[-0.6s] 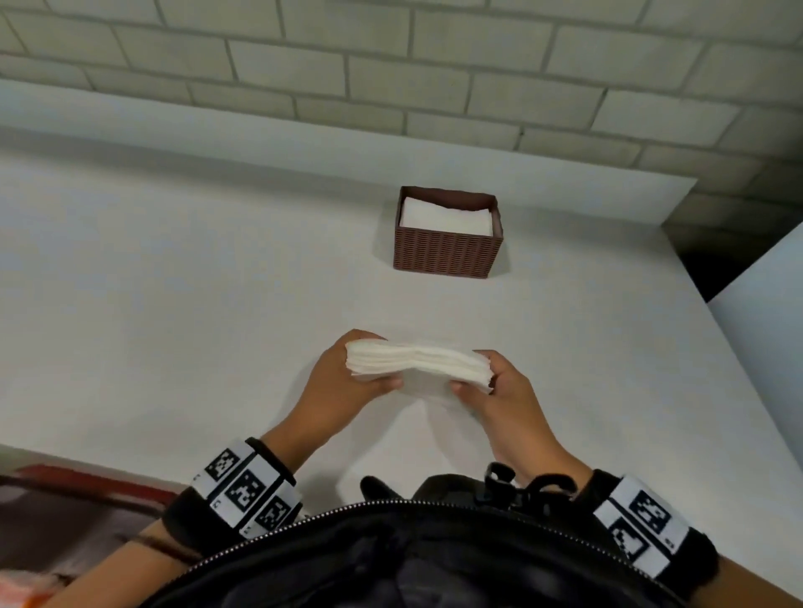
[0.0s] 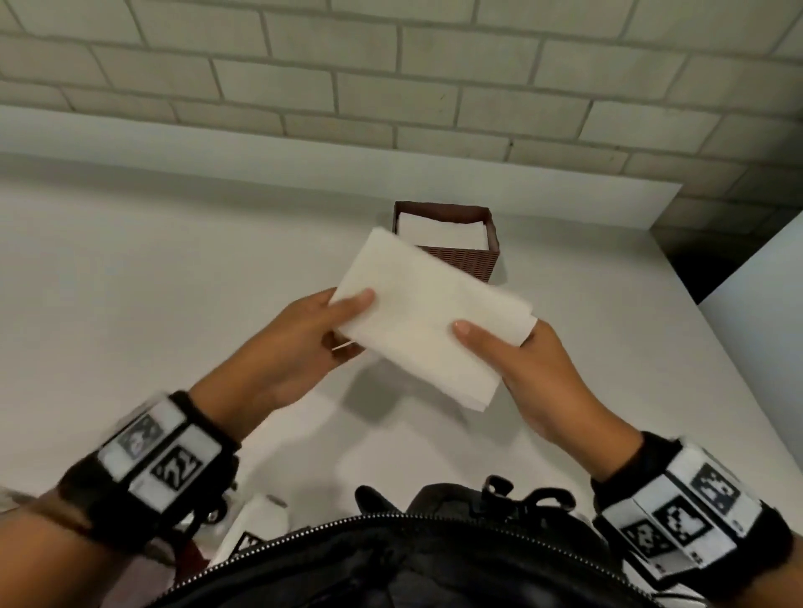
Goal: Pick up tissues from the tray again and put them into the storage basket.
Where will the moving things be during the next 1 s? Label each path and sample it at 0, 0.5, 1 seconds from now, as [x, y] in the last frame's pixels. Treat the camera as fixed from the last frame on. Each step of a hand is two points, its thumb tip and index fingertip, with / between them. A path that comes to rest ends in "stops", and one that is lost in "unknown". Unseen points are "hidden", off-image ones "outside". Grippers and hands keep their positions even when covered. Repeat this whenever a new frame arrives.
stack of white tissues: [430, 317] [421, 269] [454, 253]
left hand: [367, 294]/[382, 285] [359, 219]/[413, 233] [412, 223]/[400, 201]
right hand: [460, 329]/[459, 291] [424, 292]/[450, 252] [477, 235]/[488, 227]

